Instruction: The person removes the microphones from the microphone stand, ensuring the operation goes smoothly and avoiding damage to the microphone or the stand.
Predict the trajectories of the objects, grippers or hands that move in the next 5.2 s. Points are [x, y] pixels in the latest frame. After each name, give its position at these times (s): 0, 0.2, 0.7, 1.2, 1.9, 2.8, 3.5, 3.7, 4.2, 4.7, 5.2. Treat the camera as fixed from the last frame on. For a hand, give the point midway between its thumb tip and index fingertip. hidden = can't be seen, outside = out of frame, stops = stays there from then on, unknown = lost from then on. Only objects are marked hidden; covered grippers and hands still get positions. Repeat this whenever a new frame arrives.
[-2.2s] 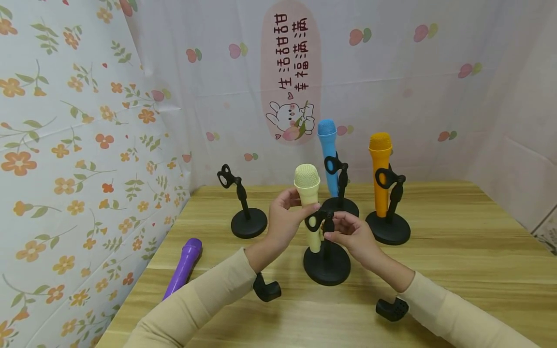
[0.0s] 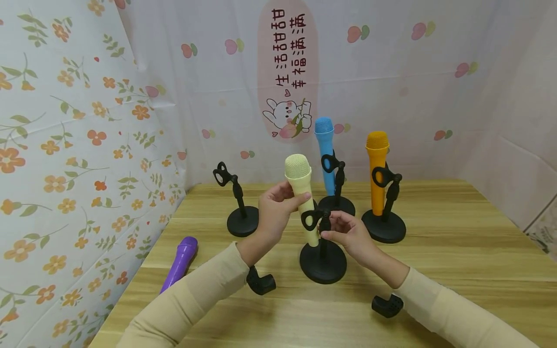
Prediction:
pale yellow microphone: [305, 199] [304, 199] [302, 198] [300, 198] [296, 198] [294, 198] [290, 198] [289, 198] [287, 206] [285, 213] [280, 222]
left hand: [308, 188] [307, 187] [304, 186] [301, 188] [296, 189] [294, 188] [288, 188] [288, 187] [286, 190] [284, 195] [278, 200]

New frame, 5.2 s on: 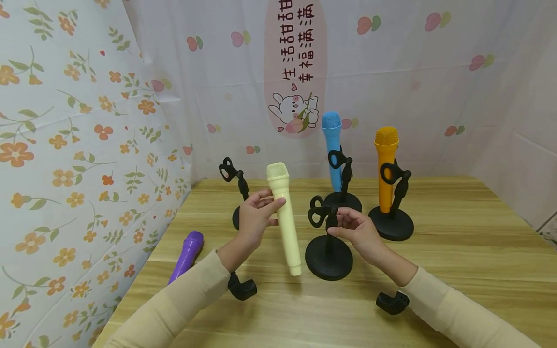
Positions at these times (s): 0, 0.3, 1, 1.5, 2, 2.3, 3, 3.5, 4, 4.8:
pale yellow microphone: [286, 218] [282, 224] [272, 237] [266, 249] [256, 260] [250, 265] [241, 273] [238, 276] [235, 277] [233, 279]
black microphone stand: [331, 239] [330, 239] [329, 237] [326, 224] [318, 209] [312, 202] [302, 193] [300, 188] [298, 187] [294, 187]
left hand: [284, 196] [280, 200] [275, 212] [270, 223] [261, 232] [257, 237] [247, 244] [244, 248] [242, 249] [241, 252]
right hand: [333, 223] [334, 223] [332, 220] [330, 206] [323, 189] [318, 183] [305, 173] [301, 169] [299, 168] [296, 169]

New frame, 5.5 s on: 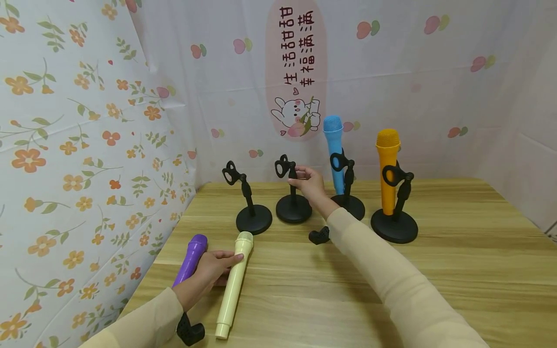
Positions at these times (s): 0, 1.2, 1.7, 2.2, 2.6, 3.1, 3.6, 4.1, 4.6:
left hand: [243, 256] [240, 256] [240, 256] [240, 255] [239, 252] [237, 240] [245, 225] [263, 212] [281, 198]
right hand: [294, 173] [289, 175] [289, 175] [289, 175] [292, 175] [301, 174] [311, 179] [322, 184] [343, 185]

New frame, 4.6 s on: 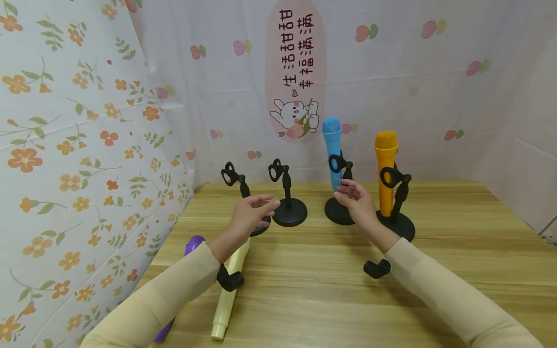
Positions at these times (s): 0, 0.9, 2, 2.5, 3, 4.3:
left hand: [280, 200] [312, 174] [331, 145] [337, 143] stops
right hand: [341, 186] [355, 187] [352, 175] stops

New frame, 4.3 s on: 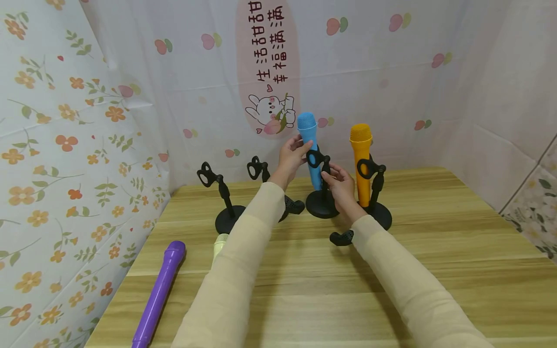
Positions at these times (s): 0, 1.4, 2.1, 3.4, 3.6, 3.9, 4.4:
blue microphone: [312, 151] [305, 160] [304, 168] [311, 190] [311, 191] stops
black microphone stand: [326, 184] [320, 195] [322, 205] [327, 229] stops
left hand: [311, 136] [305, 144] [304, 153] [311, 176] [311, 177] stops
right hand: [329, 167] [324, 175] [326, 186] [333, 210] [333, 210] stops

